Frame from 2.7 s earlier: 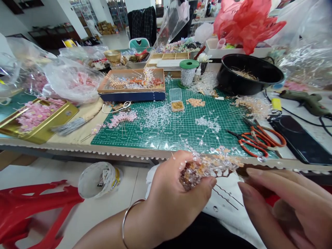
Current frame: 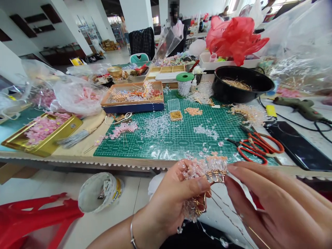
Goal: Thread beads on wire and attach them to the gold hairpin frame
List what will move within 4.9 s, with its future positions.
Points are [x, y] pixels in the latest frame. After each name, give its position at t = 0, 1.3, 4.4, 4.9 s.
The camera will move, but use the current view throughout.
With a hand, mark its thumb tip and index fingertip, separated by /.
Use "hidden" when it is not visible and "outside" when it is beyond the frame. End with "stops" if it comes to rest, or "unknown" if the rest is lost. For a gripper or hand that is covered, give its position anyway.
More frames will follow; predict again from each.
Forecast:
gold hairpin with clear and peach beads: [207, 175] [206, 179] [277, 67] [275, 68]
red-handled pliers: [262, 142] [262, 142] [324, 84] [321, 80]
left hand: [211, 181]/[203, 170] [216, 197]/[200, 173] [271, 77]/[271, 82] [276, 78]/[272, 83]
right hand: [229, 191]/[227, 176] [248, 193]/[227, 182] [286, 107]/[286, 102] unknown

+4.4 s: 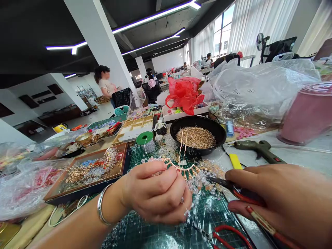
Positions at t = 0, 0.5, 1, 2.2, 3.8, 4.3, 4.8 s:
gold hairpin with clear and peach beads: [188, 172] [190, 165] [193, 159] [192, 155] [184, 126] [136, 198] hidden
red-handled pliers: [241, 193] [238, 183] [235, 174] [227, 165] [220, 136] [227, 241] hidden
left hand: [181, 193]/[186, 196] [191, 187]/[191, 190] [195, 178]/[195, 179] [196, 171]/[196, 173] [176, 130]/[180, 127] [130, 229]/[131, 203] unknown

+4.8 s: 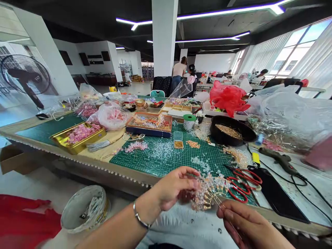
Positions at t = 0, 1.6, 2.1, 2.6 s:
gold hairpin with clear and peach beads: [210, 190] [199, 130] [200, 130] [196, 128]
left hand: [201, 185]/[197, 177] [158, 167]/[158, 174] unknown

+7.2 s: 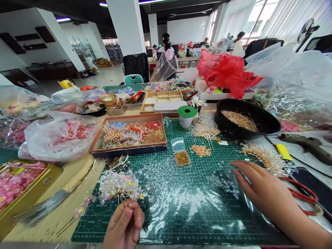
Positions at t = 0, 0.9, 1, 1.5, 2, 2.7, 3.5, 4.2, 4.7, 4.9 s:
pastel flower beaded hairpin: [121, 186] [123, 187] [127, 186] [135, 186] [147, 185] [156, 204] [142, 203] [138, 213] [135, 235] [135, 238]
left hand: [130, 207]/[137, 206] [132, 208]/[140, 209] [131, 210]/[140, 210] [135, 212]/[147, 210] [146, 213]/[155, 212] [155, 231]/[165, 231] [140, 223]/[151, 223] [137, 230]/[147, 229] [140, 246]/[153, 241] outside/[152, 247]
right hand: [232, 176]/[228, 166] [213, 175]/[211, 173] [215, 173]/[212, 172] [218, 165]/[215, 166] [215, 181]/[208, 173] [163, 227]/[157, 217] [167, 210]/[162, 208] [155, 246]/[156, 234] outside outside

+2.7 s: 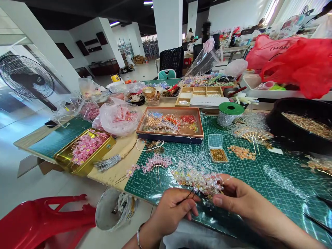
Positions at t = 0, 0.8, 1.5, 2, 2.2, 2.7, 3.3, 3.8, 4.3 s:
pastel flower beaded hairpin: [197, 182] [185, 177] [186, 181] [188, 194] [189, 195] [189, 194] [189, 194] [188, 192] [192, 187]
left hand: [197, 202]/[202, 207] [183, 191]/[189, 197] [184, 194]/[188, 199] [192, 202]/[195, 208] [197, 207]/[194, 212] [200, 205]/[197, 208] [190, 203]/[190, 210] [190, 204]/[191, 214] [190, 201]/[197, 209]
right hand: [210, 198]/[199, 192] [216, 186]/[206, 185] [212, 203]/[207, 198] [214, 218]/[206, 215] [218, 210]/[207, 219] [214, 219]/[205, 223] [216, 213]/[207, 213] [212, 227]/[213, 218] [217, 209]/[215, 208]

